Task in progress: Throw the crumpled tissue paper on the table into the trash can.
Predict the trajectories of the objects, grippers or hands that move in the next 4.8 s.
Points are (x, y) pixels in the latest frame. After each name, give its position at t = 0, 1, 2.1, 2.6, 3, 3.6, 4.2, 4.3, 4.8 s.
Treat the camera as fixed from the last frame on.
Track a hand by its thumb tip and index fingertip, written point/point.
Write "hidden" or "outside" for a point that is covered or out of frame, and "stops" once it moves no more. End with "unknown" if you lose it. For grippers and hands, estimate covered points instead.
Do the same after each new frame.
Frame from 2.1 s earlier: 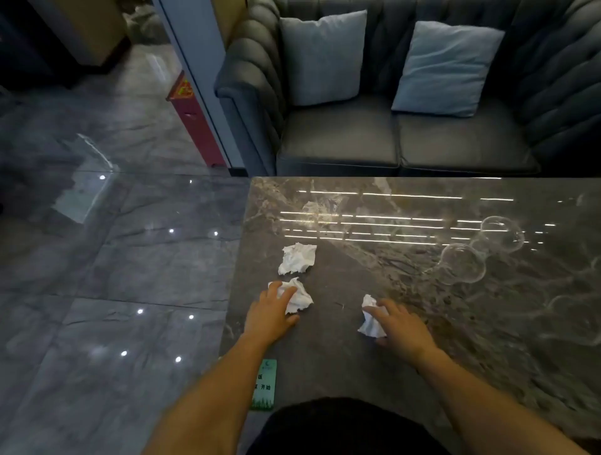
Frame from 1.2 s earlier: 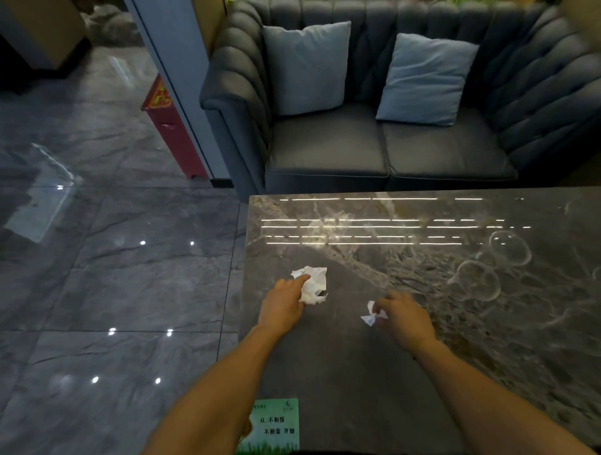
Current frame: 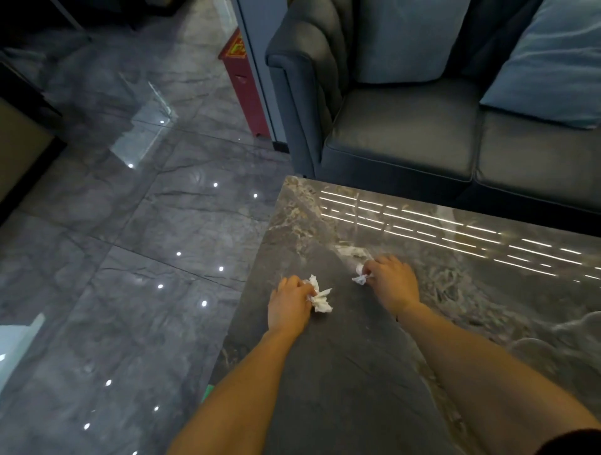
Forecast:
crumpled white tissue: (318, 296) (110, 408) outside outside outside outside outside outside outside
crumpled white tissue: (361, 275) (195, 393) outside outside outside outside outside outside outside
left hand: (309, 299)/(312, 293) (98, 434)/(87, 432) outside outside outside outside outside outside outside
right hand: (367, 278)/(365, 272) (194, 409)/(181, 394) outside outside outside outside outside outside outside

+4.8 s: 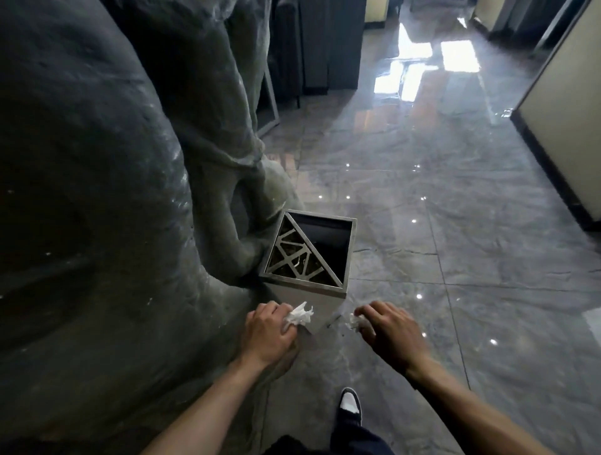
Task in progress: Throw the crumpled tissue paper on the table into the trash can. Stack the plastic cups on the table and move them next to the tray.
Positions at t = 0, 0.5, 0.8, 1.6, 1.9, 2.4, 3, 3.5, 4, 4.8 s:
crumpled white tissue: (300, 315) (289, 266) (288, 253) (283, 257) (283, 257) (283, 257) (283, 257) (283, 257) hidden hidden
crumpled white tissue: (356, 323) (320, 272) (303, 265) (305, 270) (305, 270) (305, 270) (305, 270) hidden hidden hidden
left hand: (293, 322)/(292, 310) (284, 273)/(281, 266) (286, 259)/(281, 249) (291, 271)/(275, 245) (287, 278)/(270, 258) (286, 305)/(271, 293) (228, 451)/(205, 435) outside outside unknown
right hand: (359, 327)/(357, 313) (326, 279)/(323, 267) (311, 272)/(305, 255) (300, 282)/(306, 244) (304, 281)/(312, 248) (324, 291)/(321, 279) (280, 371)/(266, 358) outside outside outside

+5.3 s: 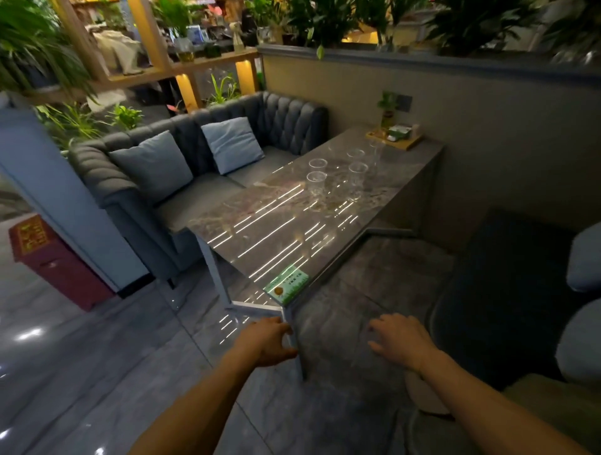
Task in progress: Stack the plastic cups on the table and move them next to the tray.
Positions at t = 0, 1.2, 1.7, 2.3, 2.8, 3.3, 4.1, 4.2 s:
clear plastic cup: (316, 183) (316, 183) (316, 183) (316, 183) (316, 183) (316, 183) (307, 155) (310, 151)
clear plastic cup: (358, 174) (358, 174) (358, 174) (358, 174) (358, 174) (355, 174) (354, 140) (355, 138)
left hand: (298, 348)/(293, 330) (309, 223)/(305, 218) (324, 198)/(316, 195) (329, 180)/(318, 176) (328, 180)/(315, 167) (325, 181)/(315, 170) (320, 147)/(307, 143) (322, 143)/(309, 139)
right hand: (367, 340)/(367, 323) (360, 222)/(363, 219) (368, 192)/(368, 190) (366, 173)/(365, 169) (358, 179)/(351, 161) (354, 177)/(348, 165) (354, 143)/(350, 132) (355, 141)/(351, 129)

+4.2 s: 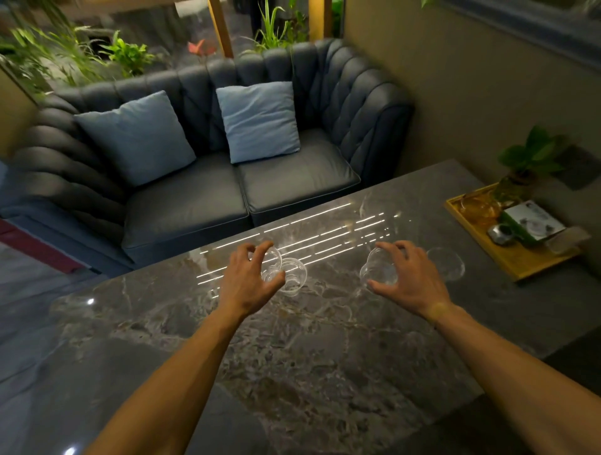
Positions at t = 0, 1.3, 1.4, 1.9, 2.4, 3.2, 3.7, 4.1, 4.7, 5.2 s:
clear plastic cup: (268, 264) (345, 274) (346, 277) (358, 294) (383, 317) (427, 327) (439, 327) (443, 328) (477, 347) (486, 343)
clear plastic cup: (380, 267) (358, 275) (357, 278) (362, 295) (386, 318) (430, 329) (444, 328) (448, 329) (480, 349) (489, 345)
clear plastic cup: (290, 276) (290, 276) (290, 276) (290, 276) (293, 275) (335, 274) (429, 320) (437, 323) (473, 346) (482, 342)
clear plastic cup: (378, 279) (378, 279) (378, 279) (378, 279) (378, 279) (378, 279) (378, 279) (378, 279) (378, 279) (393, 275)
left hand: (284, 271)/(270, 242) (369, 292)/(347, 238) (369, 296)/(345, 243) (316, 288)/(304, 253) (301, 297)/(296, 257) (356, 287)/(345, 261) (448, 340)/(435, 296) (460, 346)/(441, 295) (392, 308)/(400, 262) (402, 296)/(405, 261)
right hand: (368, 285)/(377, 246) (338, 305)/(348, 242) (337, 307)/(347, 247) (348, 318)/(360, 267) (374, 341)/(383, 289) (417, 351)/(430, 296) (422, 350)/(435, 296) (426, 352)/(443, 298) (465, 370)/(483, 317) (474, 367)/(492, 314)

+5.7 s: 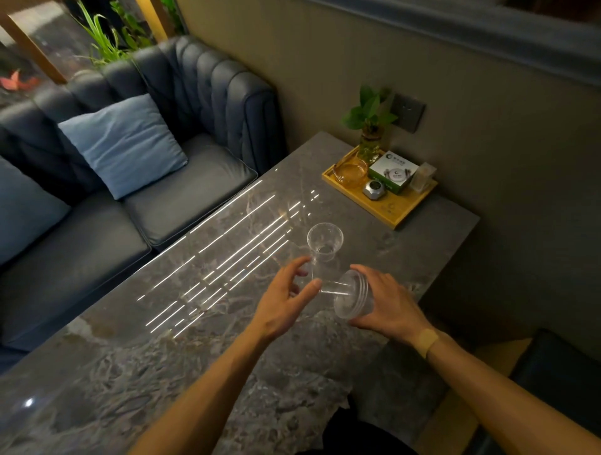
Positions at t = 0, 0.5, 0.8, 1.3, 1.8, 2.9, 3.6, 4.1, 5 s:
clear plastic cup: (354, 296) (349, 297) (356, 294) (395, 294) (403, 294) (360, 294) (338, 328) (332, 384) (449, 302)
clear plastic cup: (358, 296) (354, 297) (361, 294) (399, 295) (407, 295) (364, 294) (343, 328) (336, 384) (449, 303)
clear plastic cup: (351, 296) (345, 297) (352, 294) (393, 293) (401, 293) (357, 295) (334, 327) (328, 383) (450, 302)
clear plastic cup: (317, 283) (338, 295) (347, 292) (390, 293) (398, 293) (354, 294) (330, 326) (325, 383) (450, 301)
clear plastic cup: (325, 241) (325, 241) (325, 241) (325, 241) (330, 240) (320, 282) (322, 323) (321, 378) (448, 301)
left hand: (320, 282)/(313, 257) (354, 307)/(340, 266) (357, 291)/(343, 259) (335, 260)/(330, 225) (331, 261)/(340, 223) (329, 289)/(313, 257) (344, 348)/(325, 293) (350, 417)/(334, 341) (454, 330)/(453, 270)
right hand: (343, 322)/(351, 264) (336, 323)/(344, 267) (346, 319)/(356, 265) (385, 316)/(398, 266) (392, 315)/(405, 266) (349, 321)/(357, 264) (327, 356)/(339, 291) (317, 412)/(338, 336) (440, 323)/(459, 277)

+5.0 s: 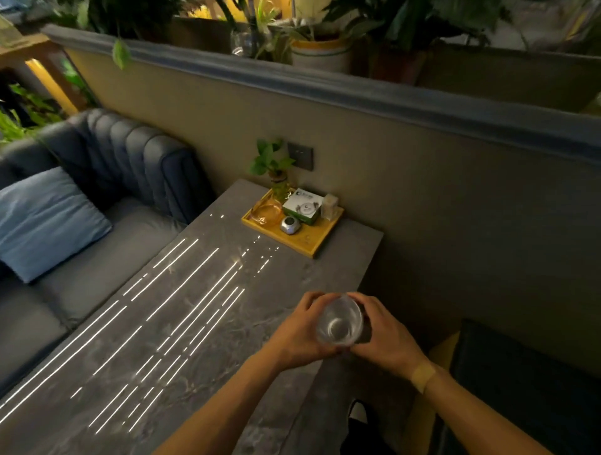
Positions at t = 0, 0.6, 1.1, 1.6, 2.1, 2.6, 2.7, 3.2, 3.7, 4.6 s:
clear plastic cup: (339, 322) (345, 270) (338, 266) (337, 262) (339, 263) (338, 256) (339, 253) (342, 237) (345, 222) (347, 208)
clear plastic cup: (339, 323) (345, 271) (338, 266) (337, 262) (339, 264) (338, 257) (339, 254) (342, 238) (345, 223) (347, 209)
clear plastic cup: (339, 322) (345, 270) (338, 266) (337, 262) (339, 263) (338, 256) (339, 253) (342, 237) (345, 222) (347, 208)
clear plastic cup: (339, 321) (345, 269) (338, 265) (337, 261) (339, 262) (339, 256) (339, 252) (342, 236) (345, 221) (347, 207)
clear plastic cup: (339, 321) (345, 269) (338, 265) (337, 261) (339, 262) (339, 256) (339, 252) (342, 236) (345, 221) (347, 207)
left hand: (348, 347)/(340, 291) (346, 286)/(339, 252) (336, 280)/(334, 249) (333, 286)/(328, 255) (330, 310)/(330, 275) (331, 301)/(331, 267) (332, 296)/(332, 263) (331, 278)/(334, 245) (334, 263)/(338, 229) (335, 248)/(340, 212)
right hand: (337, 344)/(345, 296) (346, 289)/(351, 253) (337, 284)/(348, 253) (342, 292)/(353, 259) (342, 313)/(348, 277) (343, 305)/(348, 269) (344, 300)/(348, 264) (347, 279)/(350, 245) (348, 261)/(351, 230) (349, 245)/(352, 215)

